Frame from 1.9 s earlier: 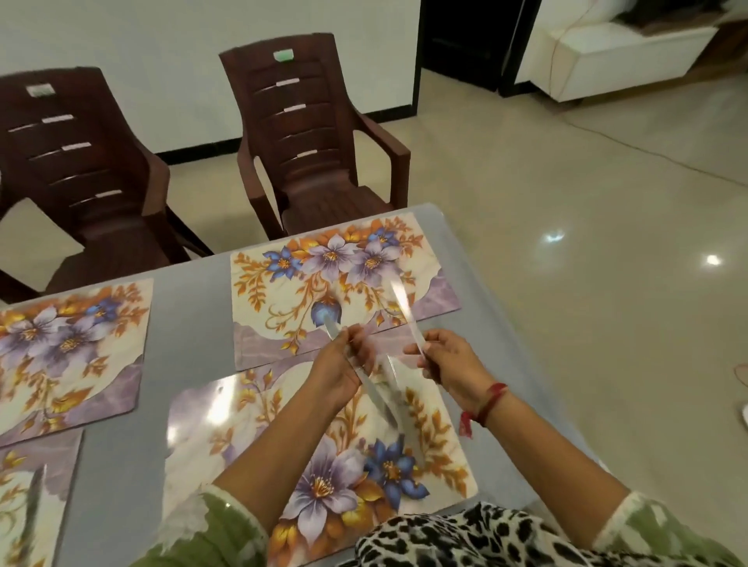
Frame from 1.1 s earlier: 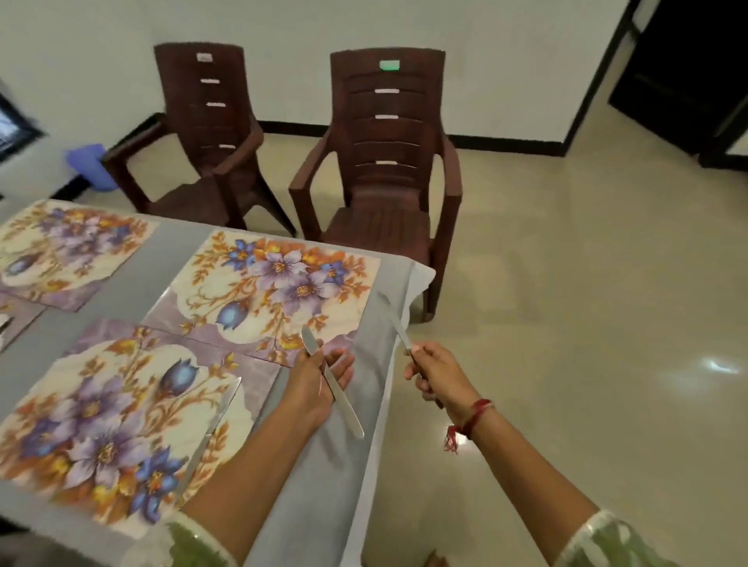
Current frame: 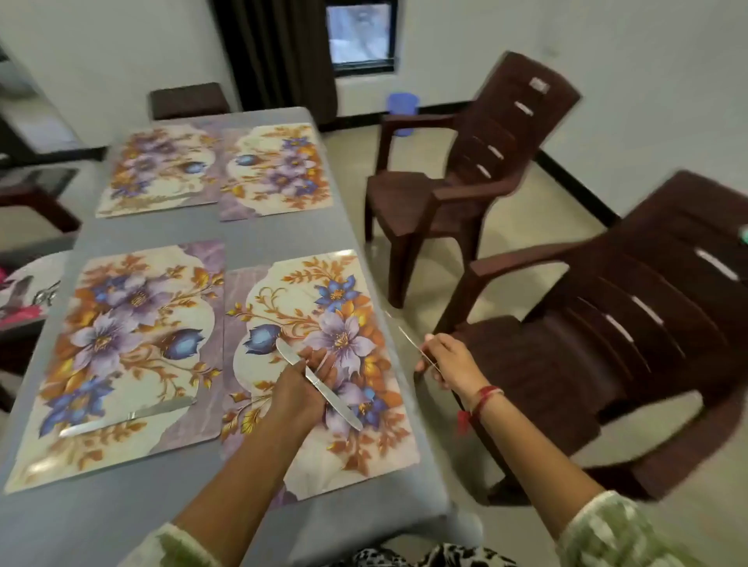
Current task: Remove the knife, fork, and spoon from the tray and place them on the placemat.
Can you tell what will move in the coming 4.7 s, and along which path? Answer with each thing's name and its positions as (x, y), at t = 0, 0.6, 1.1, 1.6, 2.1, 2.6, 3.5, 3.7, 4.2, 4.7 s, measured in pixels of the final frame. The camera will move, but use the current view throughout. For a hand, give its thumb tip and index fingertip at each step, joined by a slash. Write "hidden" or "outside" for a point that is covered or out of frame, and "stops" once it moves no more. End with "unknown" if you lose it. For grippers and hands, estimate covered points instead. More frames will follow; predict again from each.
steel table knife: (416, 346) (326, 282) (295, 265) (314, 226) (314, 226) (314, 226) (314, 226) hidden hidden hidden
steel table knife: (319, 385) (297, 366) (283, 354) (300, 299) (287, 194) (271, 130) (255, 143) (269, 152) stops
left hand: (310, 361)/(319, 352) (273, 351)/(275, 337) (258, 344)/(259, 328) (278, 287)/(275, 272) (260, 218)/(256, 212) (253, 153)/(255, 145) (256, 151)/(242, 160) (253, 129)/(244, 144) (231, 99)/(237, 98) (221, 91)/(225, 89)
right hand: (425, 337)/(424, 352) (341, 298)/(341, 290) (305, 271)/(305, 272) (311, 278)/(308, 277) (304, 186)/(316, 191) (284, 121)/(282, 123) (264, 128)/(268, 132) (256, 110)/(259, 108) (240, 87)/(236, 86) (222, 82)/(216, 82)

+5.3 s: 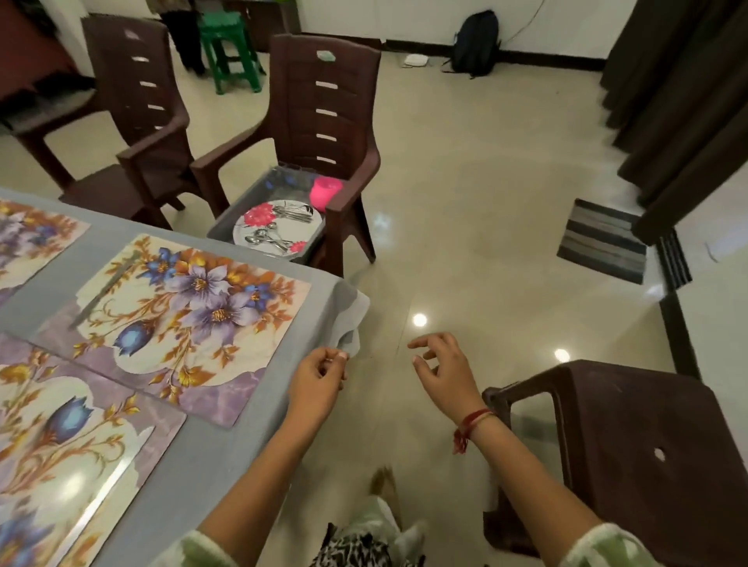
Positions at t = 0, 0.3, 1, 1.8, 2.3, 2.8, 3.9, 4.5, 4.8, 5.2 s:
steel spoon: hidden hidden (276, 233) (276, 233) (261, 241) (253, 213) (237, 180) (204, 252) (131, 280) (114, 294)
steel spoon: hidden hidden (268, 241) (268, 241) (257, 246) (253, 213) (243, 218) (254, 286) (196, 305) (125, 313)
steel spoon: hidden hidden hidden (261, 231) (253, 235) (248, 201) (244, 200) (255, 269) (193, 288) (112, 295)
steel spoon: hidden hidden (264, 242) (264, 242) (256, 244) (252, 211) (243, 218) (254, 288) (196, 305) (124, 311)
left hand: (341, 353)/(346, 365) (324, 265)/(329, 270) (251, 185)/(257, 183) (263, 236)/(259, 239) (251, 235)/(254, 238) (251, 210)/(259, 213) (220, 216)/(242, 204) (226, 293)/(238, 271) (170, 312)/(175, 291) (100, 325)/(104, 303)
right hand: (414, 358)/(407, 348) (389, 263)/(383, 259) (299, 167)/(293, 165) (285, 228)/(284, 228) (272, 241)/(270, 241) (258, 214)/(262, 212) (239, 164)/(255, 178) (205, 243)/(217, 246) (131, 272)/(139, 276) (112, 285)/(114, 283)

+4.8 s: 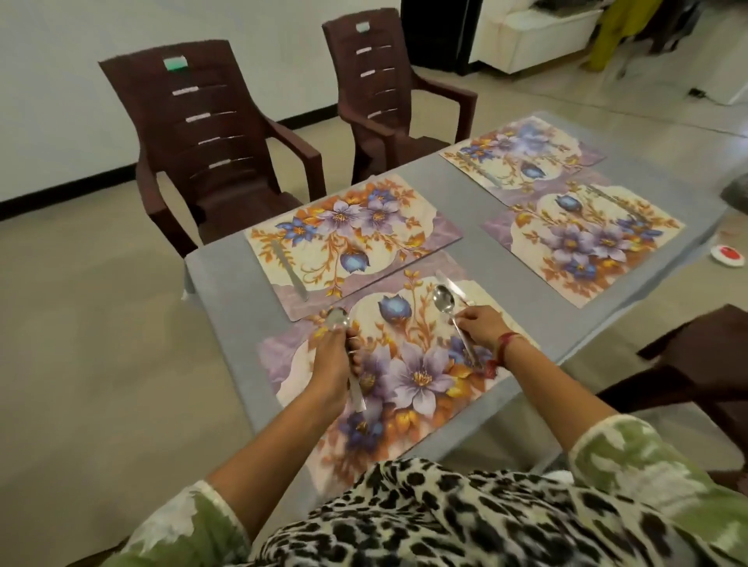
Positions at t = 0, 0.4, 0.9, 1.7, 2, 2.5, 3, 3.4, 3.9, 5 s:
steel spoon: (455, 320) (457, 306) (458, 299) stops
steel spoon: (346, 354) (398, 306) (416, 290) (549, 225) (593, 206) (599, 203) (602, 202) (606, 208) stops
steel spoon: (346, 354) (404, 297) (424, 281) (563, 210) (584, 192) (575, 198) (595, 192) (639, 161) (662, 133) (613, 73)
steel spoon: (346, 354) (400, 303) (419, 287) (552, 218) (572, 201) (565, 207) (586, 199) (626, 170) (652, 152) (618, 107)
left hand: (345, 329)/(354, 337) (391, 284)/(409, 290) (413, 270)/(428, 264) (555, 205)/(560, 206) (575, 187)/(577, 185) (568, 192)/(569, 192) (586, 186)/(588, 187) (627, 155)/(629, 153) (647, 138)/(648, 136) (608, 101)/(611, 99)
right hand: (457, 321)/(452, 327) (464, 306)/(462, 308) (462, 271)/(465, 271) (564, 218)/(573, 215) (613, 208)/(609, 214) (615, 201)/(620, 208) (617, 190)/(629, 197) (640, 158)/(634, 159) (661, 147)/(668, 141) (614, 80)/(615, 75)

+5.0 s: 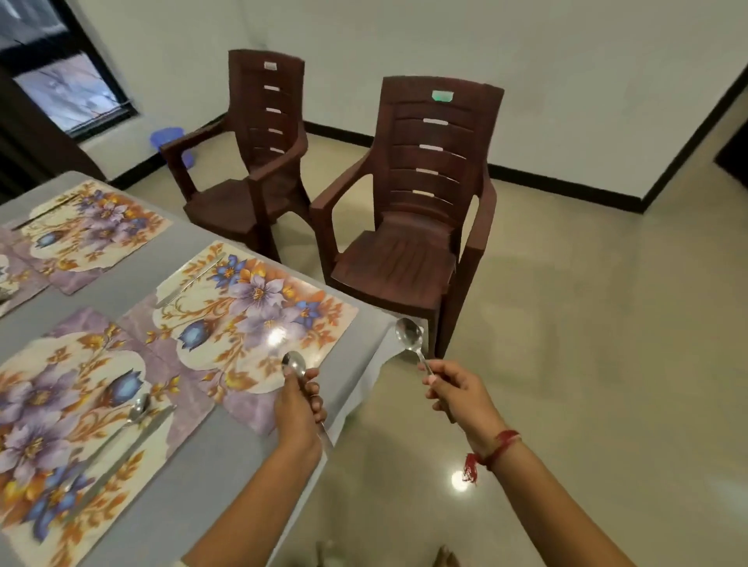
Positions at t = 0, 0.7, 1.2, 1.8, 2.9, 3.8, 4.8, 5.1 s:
steel spoon: (423, 362) (320, 248) (219, 267) (189, 286) (173, 256) hidden hidden hidden
steel spoon: (306, 395) (265, 306) (232, 318) (222, 312) (114, 219) (44, 206) (55, 222) (55, 222)
left hand: (291, 366)/(317, 373) (245, 290)/(261, 283) (203, 312)/(213, 299) (195, 312)/(196, 299) (105, 233)/(104, 241) (47, 235)/(42, 235) (19, 221)/(15, 226) outside
right hand: (430, 378)/(416, 368) (336, 255)/(328, 258) (230, 259)/(222, 264) (193, 272)/(204, 275) (131, 205)/(137, 209) (52, 198)/(57, 199) (17, 186)/(33, 192) outside/(0, 169)

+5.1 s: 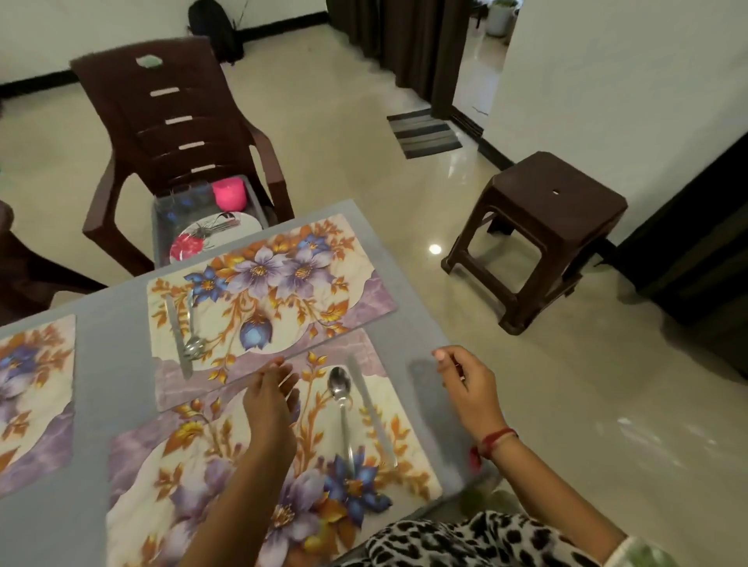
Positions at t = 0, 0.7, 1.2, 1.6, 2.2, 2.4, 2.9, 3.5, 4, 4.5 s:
steel fork: hidden (215, 224) (215, 224) (215, 224) (215, 224) (215, 224) (210, 225) (210, 237) (190, 198) (226, 182)
steel fork: hidden (215, 224) (215, 224) (215, 224) (215, 224) (215, 224) (210, 225) (210, 237) (190, 197) (226, 182)
steel fork: hidden (215, 224) (215, 224) (215, 224) (215, 224) (215, 224) (210, 225) (210, 237) (190, 197) (226, 182)
steel fork: hidden (215, 224) (215, 224) (215, 224) (215, 224) (215, 224) (211, 226) (209, 236) (190, 197) (229, 181)
left hand: (273, 368)/(284, 360) (449, 284)/(453, 277) (365, 227)/(370, 219) (288, 196)/(294, 190) (227, 185)/(224, 178) (211, 193)/(209, 184) (215, 235)/(211, 231) (218, 238)/(214, 235) (207, 205)/(204, 202) (285, 188)/(277, 185)
right hand: (441, 352)/(431, 359) (531, 223)/(523, 231) (428, 157)/(425, 169) (328, 125)/(329, 136) (219, 132)/(224, 140) (205, 150)/(210, 155) (217, 219)/(214, 220) (226, 229)/(224, 230) (201, 190)/(205, 190) (235, 166)/(245, 171)

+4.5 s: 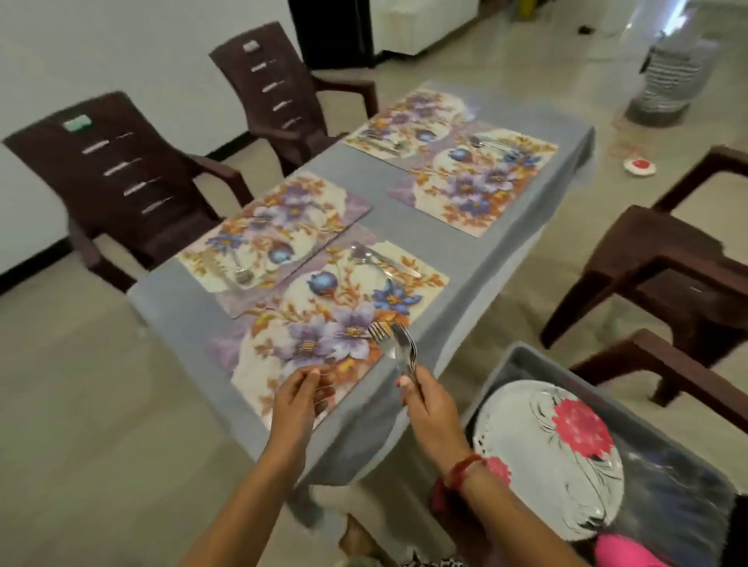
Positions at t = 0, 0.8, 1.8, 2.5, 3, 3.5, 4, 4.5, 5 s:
steel fork: (403, 354) (218, 327) (243, 339) (260, 366) (260, 358) (260, 358) (260, 358) hidden hidden
steel fork: (403, 354) (203, 335) (226, 354) (207, 384) (282, 283) (403, 183) (433, 199) stops
steel fork: (403, 354) (203, 335) (226, 353) (206, 383) (279, 285) (398, 185) (396, 201) (409, 184) (474, 129)
steel fork: (396, 354) (195, 338) (223, 355) (206, 383) (278, 284) (398, 184) (394, 201) (408, 184) (472, 130)
left hand: (314, 371)/(328, 373) (213, 334)/(225, 343) (228, 340)/(238, 338) (200, 379)/(213, 366) (277, 274)/(286, 266) (398, 174)/(406, 170) (393, 190)/(399, 188) (406, 174)/(412, 171) (471, 123)/(476, 119)
right hand: (401, 375)/(400, 392) (221, 349)/(215, 360) (244, 344)/(239, 344) (269, 358)/(267, 358) (285, 285)/(290, 283) (406, 183)/(408, 179) (435, 202)/(437, 195) (439, 170)/(451, 165) (484, 130)/(485, 122)

